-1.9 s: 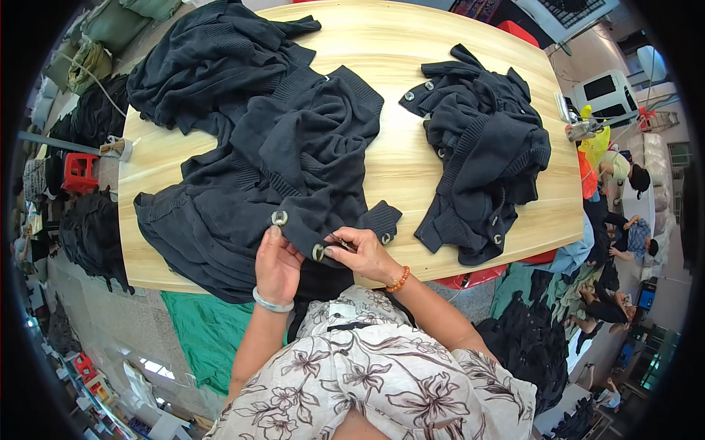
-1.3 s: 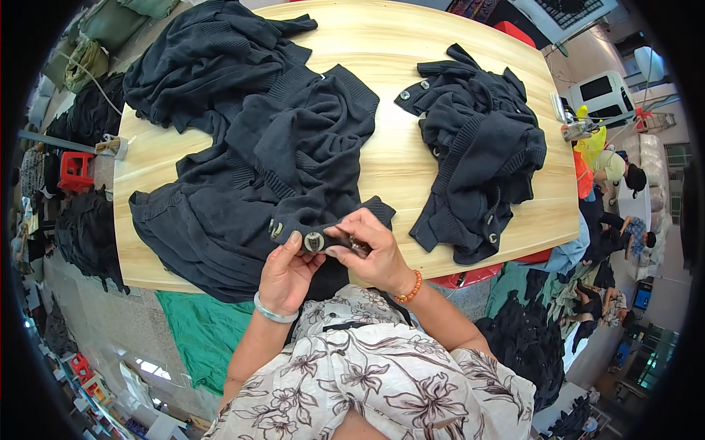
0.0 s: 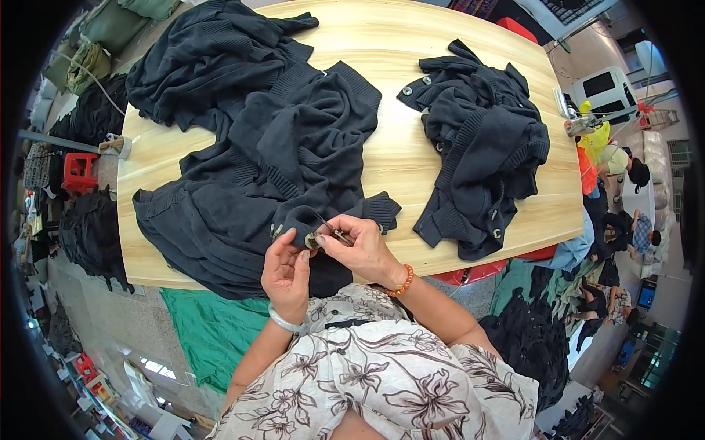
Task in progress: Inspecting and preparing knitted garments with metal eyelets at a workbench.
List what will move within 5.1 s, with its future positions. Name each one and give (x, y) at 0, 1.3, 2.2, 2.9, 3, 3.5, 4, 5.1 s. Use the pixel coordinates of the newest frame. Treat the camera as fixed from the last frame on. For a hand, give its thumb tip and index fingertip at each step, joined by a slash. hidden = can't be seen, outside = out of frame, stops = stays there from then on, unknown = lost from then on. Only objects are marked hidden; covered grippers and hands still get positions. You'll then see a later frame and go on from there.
black knitted cardigan with buttons: (297, 174) (295, 177) (298, 171) (299, 166) (299, 166) (300, 166) (297, 168) (283, 176)
small thread snips: (336, 233) (321, 250) (341, 236) (353, 220) (353, 218) (348, 227) (350, 219) (333, 243)
left hand: (305, 253)/(290, 229) (297, 252)/(299, 251) (301, 241)/(304, 240) (322, 237)/(318, 222) (323, 236)/(318, 221) (321, 239)/(320, 233) (292, 241)/(296, 238) (316, 226)/(307, 221)
right hand: (319, 239)/(319, 237) (324, 262)/(330, 245) (328, 242)/(327, 223) (334, 225)/(331, 215) (334, 222)/(331, 217) (331, 228)/(335, 224) (329, 226)/(328, 223) (337, 241)/(325, 236)

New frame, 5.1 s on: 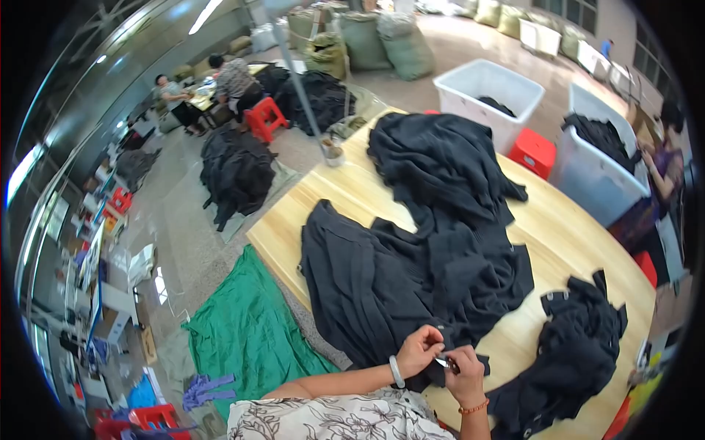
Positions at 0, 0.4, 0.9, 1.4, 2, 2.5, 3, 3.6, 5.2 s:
black knitted cardigan with buttons: (454, 299) (449, 294) (447, 292) (464, 296) (445, 292) (468, 287) (478, 302) (472, 305) (476, 309)
small thread snips: (447, 363) (452, 354) (459, 357) (464, 362) (446, 364) (456, 365) (458, 364) (447, 367) (439, 368)
left hand: (443, 345)/(441, 338) (440, 343)/(441, 337) (442, 361)/(448, 352) (442, 362)/(447, 357) (428, 355)/(434, 352) (439, 353)/(445, 351) (434, 354)/(434, 351) (432, 354)/(434, 347) (428, 355)/(426, 349)
right hand: (449, 364)/(449, 356) (446, 356)/(453, 357) (449, 357)/(454, 358) (447, 363)/(453, 363) (444, 366)/(440, 355) (447, 365)/(451, 357) (453, 365)/(461, 357) (444, 376)/(456, 373) (443, 371)/(446, 360)

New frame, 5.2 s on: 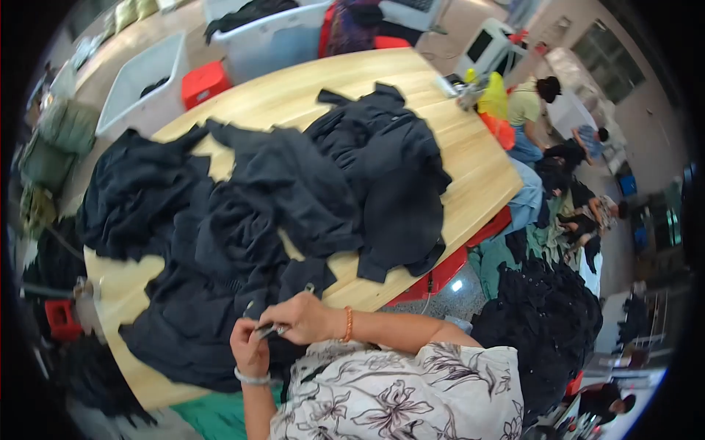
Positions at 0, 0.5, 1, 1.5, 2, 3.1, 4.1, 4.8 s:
black knitted cardigan with buttons: (237, 258) (227, 268) (229, 270) (226, 271) (233, 263) (235, 261) (234, 268) (233, 272)
small thread snips: (272, 328) (284, 321) (289, 322) (290, 333) (277, 336) (285, 324) (287, 331) (286, 336)
left hand: (258, 328)/(255, 324) (267, 331)/(262, 324) (282, 342)/(271, 333) (275, 343)/(265, 330) (278, 339)/(262, 320) (282, 331)/(278, 330) (277, 333)/(275, 332) (271, 336)/(271, 334)
right hand: (280, 324)/(266, 319) (286, 324)/(277, 318) (289, 328)/(286, 322) (290, 338)/(272, 326) (286, 334)/(277, 329) (284, 331)/(281, 316) (295, 337)/(301, 325) (294, 340)/(300, 330)

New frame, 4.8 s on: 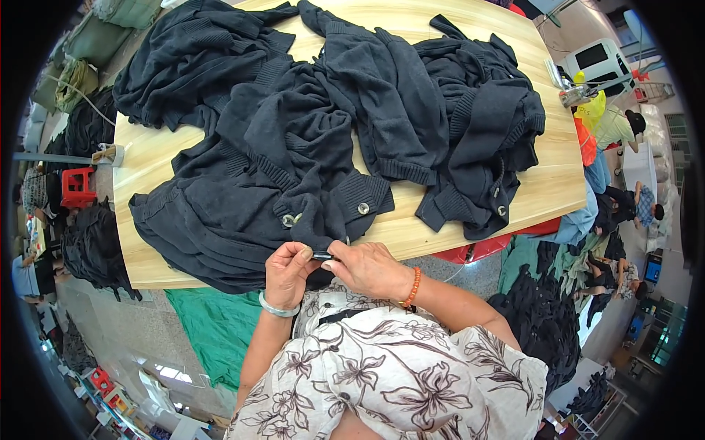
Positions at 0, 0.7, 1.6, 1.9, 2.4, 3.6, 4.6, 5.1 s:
black knitted cardigan with buttons: (286, 165) (294, 152) (282, 151) (300, 155) (276, 151) (288, 150) (288, 147) (279, 137)
small thread snips: (323, 256) (316, 250) (278, 234) (278, 230) (330, 222) (339, 224) (310, 227) (300, 228)
left hand: (305, 250)/(306, 248) (302, 239)/(300, 239) (269, 219)/(274, 211) (258, 214)/(281, 205) (209, 229)/(213, 201) (297, 218)/(307, 208) (289, 236)/(261, 213) (296, 229)/(292, 219)
right hand: (331, 263)/(340, 253) (318, 255)/(328, 252) (556, 160)/(560, 155) (476, 176)/(473, 179) (315, 236)/(310, 222) (320, 232)/(323, 195) (300, 231)/(304, 225) (306, 234)/(308, 222)

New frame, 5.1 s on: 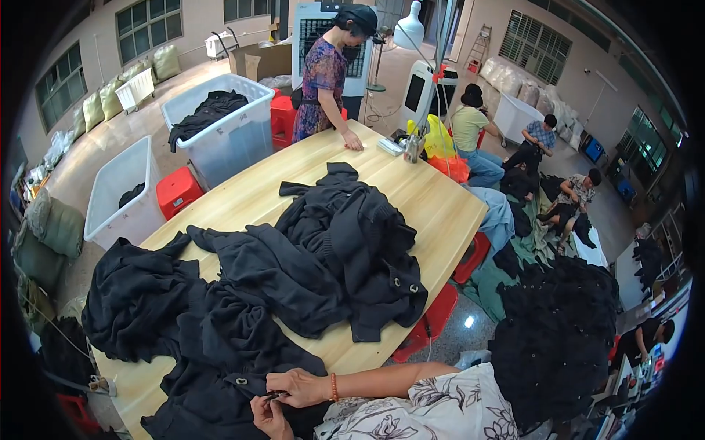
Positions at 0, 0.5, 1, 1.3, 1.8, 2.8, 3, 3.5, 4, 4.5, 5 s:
black knitted cardigan with buttons: (226, 343) (237, 348) (236, 351) (235, 348) (235, 350) (236, 342) (236, 341) (228, 352) (221, 357) (232, 357) (230, 356)
small thread snips: (273, 395) (288, 382) (278, 393) (275, 391) (284, 383) (286, 368) (298, 362) (290, 376) (284, 385) (286, 397) (287, 387)
left hand: (275, 398)/(268, 393) (267, 399)/(268, 397) (264, 401)/(265, 399) (263, 398)/(263, 396) (248, 398)/(249, 384) (269, 385)/(267, 378) (281, 381)/(277, 376) (271, 394)/(263, 391) (260, 399)/(249, 386) (264, 397)/(260, 388) (264, 394)/(264, 387)
right hand: (280, 397)/(276, 389) (294, 389)/(293, 380) (286, 397)/(286, 387) (283, 394)/(285, 386) (278, 396)/(271, 375) (275, 378)/(267, 368) (285, 375)/(279, 368) (275, 384)/(274, 381) (269, 394)/(265, 390) (282, 395)/(275, 389) (276, 396)/(275, 382)

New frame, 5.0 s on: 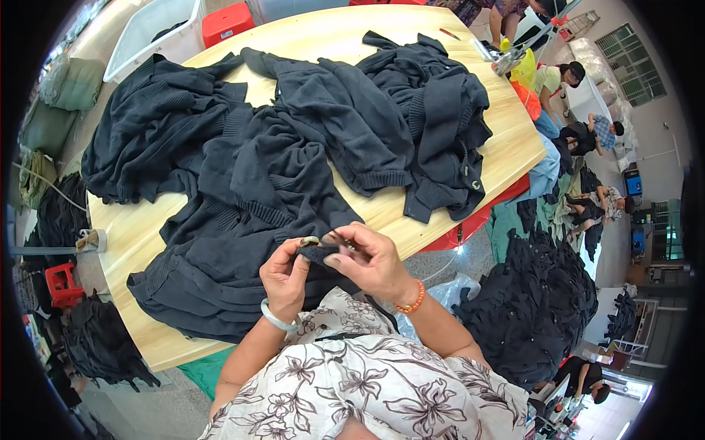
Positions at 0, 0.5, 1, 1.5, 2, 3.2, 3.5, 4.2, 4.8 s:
black knitted cardigan with buttons: (279, 196) (282, 192) (284, 191) (289, 195) (290, 179) (280, 181) (259, 182) (223, 225) (246, 203)
small thread snips: (348, 249) (348, 255) (353, 255) (354, 255) (339, 243) (347, 245) (344, 239) (286, 260) (305, 271)
left hand: (309, 254)/(311, 244) (314, 254)/(316, 244) (319, 254)/(320, 243) (322, 257)/(322, 247) (308, 251)/(318, 236) (318, 253)/(323, 240) (315, 251)/(319, 236) (275, 270)/(262, 258) (272, 277)/(266, 267)
right hand: (331, 259)/(332, 240) (341, 265)/(348, 249) (341, 264)/(348, 255) (344, 259)/(349, 256) (326, 246)/(329, 245) (332, 249)/(328, 239) (330, 246)/(330, 243) (279, 265)/(274, 259) (300, 282)/(292, 265)

